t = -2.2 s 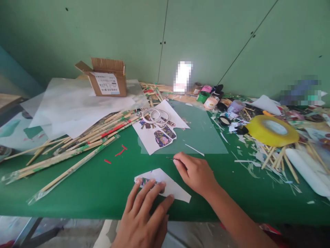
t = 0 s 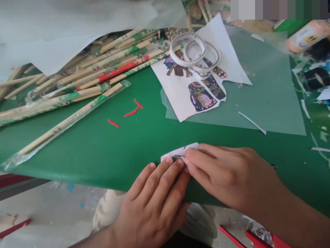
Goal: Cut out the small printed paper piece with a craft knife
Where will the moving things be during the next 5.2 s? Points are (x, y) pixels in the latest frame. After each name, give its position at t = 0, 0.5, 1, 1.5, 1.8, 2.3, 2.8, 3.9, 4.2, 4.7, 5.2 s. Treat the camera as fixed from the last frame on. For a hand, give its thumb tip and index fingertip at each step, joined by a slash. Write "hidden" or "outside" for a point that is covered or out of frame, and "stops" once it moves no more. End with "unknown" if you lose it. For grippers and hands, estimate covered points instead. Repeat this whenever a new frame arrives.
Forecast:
small white paper piece with a colorful print: (178, 155) (180, 156) (183, 156) (186, 157) (188, 157) (189, 157) (191, 157) (195, 159) (200, 160) (203, 157) (200, 154)
slim craft knife: (182, 158) (184, 159) (188, 159) (191, 159) (194, 160) (198, 161) (206, 162) (217, 167) (246, 189) (220, 162) (207, 156)
left hand: (187, 200)/(188, 172) (186, 199)/(187, 171) (188, 199)/(187, 170) (188, 197)/(187, 170) (188, 196)/(189, 170) (188, 195)/(190, 170) (188, 194)/(195, 169) (189, 192)/(197, 169) (190, 192)/(198, 169) (200, 200)/(207, 173) (198, 199)/(202, 170)
right hand: (192, 159)/(194, 167) (197, 164)/(192, 167) (198, 165)/(197, 169) (203, 164)/(202, 170) (206, 164)/(205, 171) (208, 165)/(207, 168) (213, 166)/(214, 170) (232, 176)/(232, 187) (261, 200)/(261, 212) (232, 168)/(234, 176) (219, 158)/(217, 163)

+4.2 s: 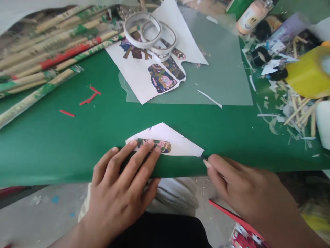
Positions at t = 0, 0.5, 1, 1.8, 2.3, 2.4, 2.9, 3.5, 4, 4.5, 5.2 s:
small white paper piece with a colorful print: (162, 141) (162, 137) (161, 135) (161, 134) (162, 134) (162, 135) (160, 148) (157, 144) (158, 141) (160, 138) (156, 143)
slim craft knife: (205, 159) (179, 140) (170, 137) (172, 138) (174, 143) (175, 144) (192, 149) (175, 144) (174, 144) (170, 143) (180, 138)
left hand: (156, 171)/(160, 149) (163, 176)/(167, 151) (161, 175)/(163, 149) (162, 174)/(164, 150) (162, 173)/(166, 149) (162, 173)/(165, 148) (148, 174)/(158, 164) (136, 174)/(157, 167) (164, 179)/(167, 156) (154, 174)/(166, 159) (146, 173)/(161, 168)
right hand: (213, 165)/(216, 176) (187, 142)/(192, 150) (178, 136)/(180, 141) (183, 143)/(184, 150) (183, 152)/(181, 159) (183, 154)/(182, 161) (189, 160)/(186, 152) (174, 147)/(162, 132) (181, 148)/(189, 159) (178, 145)/(185, 156) (175, 141)/(183, 148)

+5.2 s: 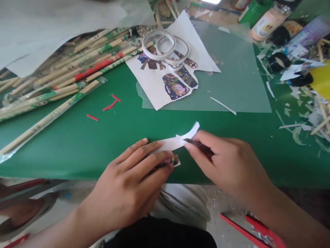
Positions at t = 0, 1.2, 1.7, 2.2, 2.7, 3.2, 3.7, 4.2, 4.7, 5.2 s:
small white paper piece with a colorful print: (169, 147) (160, 144) (164, 139) (164, 142) stops
slim craft knife: (194, 143) (192, 153) (178, 145) (179, 144) (178, 146) (177, 146) (178, 146) (180, 148) (180, 148) (183, 148)
left hand: (160, 175)/(174, 171) (162, 170)/(169, 154) (164, 172)/(170, 155) (174, 179)/(176, 155) (169, 173)/(175, 157) (167, 171)/(174, 157) (168, 174)/(175, 159) (168, 172)/(175, 158) (168, 172)/(174, 157) (175, 177)/(179, 158)
right hand: (189, 145)/(196, 153) (195, 159)/(194, 161) (184, 147)/(192, 158) (184, 144)/(194, 156) (183, 143)/(196, 153) (189, 144)/(195, 154) (193, 149)/(196, 158) (195, 153)/(196, 163) (198, 161)/(194, 167) (197, 158)/(196, 165)

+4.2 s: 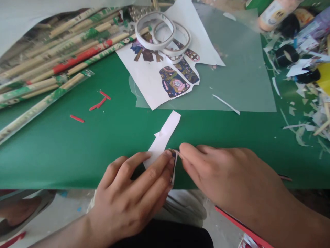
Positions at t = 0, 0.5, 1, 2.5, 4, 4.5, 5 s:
small white paper piece with a colorful print: (161, 145) (161, 145) (161, 148) (156, 200) (168, 211) (172, 214) (172, 209)
slim craft knife: (178, 152) (178, 151) (182, 151) (209, 187) (225, 224) (236, 231) (221, 219)
left hand: (165, 180)/(173, 165) (165, 179)/(172, 164) (173, 186)/(177, 165) (163, 211)/(173, 211) outside/(176, 243) outside/(182, 247) outside/(168, 204)
right hand: (194, 158)/(196, 170) (198, 166)/(193, 174) (196, 163)/(196, 171) (188, 198)/(181, 207) (186, 232)/outside (197, 245)/outside (182, 247)/outside

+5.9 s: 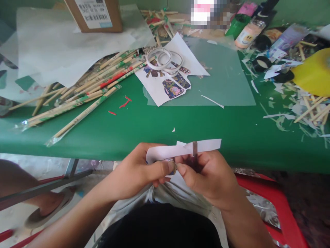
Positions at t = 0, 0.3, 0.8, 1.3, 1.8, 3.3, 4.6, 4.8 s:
small white paper piece with a colorful print: (170, 154) (169, 152) (169, 152) (174, 158) (170, 154) (163, 127) stops
slim craft knife: (195, 152) (197, 152) (196, 153) (199, 152) (202, 139) (175, 125) (175, 131) (174, 131)
left hand: (177, 166)/(174, 170) (178, 166)/(170, 170) (179, 168)/(170, 171) (188, 175)/(176, 177) (181, 163)/(172, 166) (160, 148)/(169, 134) stops
right hand: (173, 168)/(183, 175) (171, 168)/(177, 176) (171, 169)/(179, 177) (180, 158)/(177, 171) (182, 142)/(180, 133) (177, 123)/(184, 130) (179, 129)/(186, 138) (179, 129)/(187, 138)

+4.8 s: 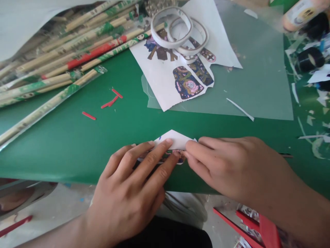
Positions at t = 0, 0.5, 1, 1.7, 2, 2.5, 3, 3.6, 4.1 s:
small white paper piece with a colorful print: (171, 145) (172, 144) (172, 144) (173, 145) (173, 154) (174, 154) (170, 147) (173, 161) (154, 155)
slim craft knife: (185, 151) (184, 150) (185, 150) (191, 151) (200, 165) (193, 155) (206, 154) (202, 162) (161, 152)
left hand: (162, 177)/(178, 156) (163, 177)/(177, 156) (165, 176)/(179, 155) (164, 175)/(180, 156) (166, 182)/(178, 165) (161, 182)/(178, 170) (182, 185)/(183, 162) (159, 191)/(174, 179) (148, 191)/(168, 177)
right hand: (192, 151)/(202, 165) (197, 153)/(204, 166) (204, 153)/(207, 165) (212, 156)/(210, 165) (204, 171)/(200, 168) (197, 156)/(182, 139) (216, 164)/(209, 164) (209, 169)/(203, 169) (170, 156)/(176, 163)

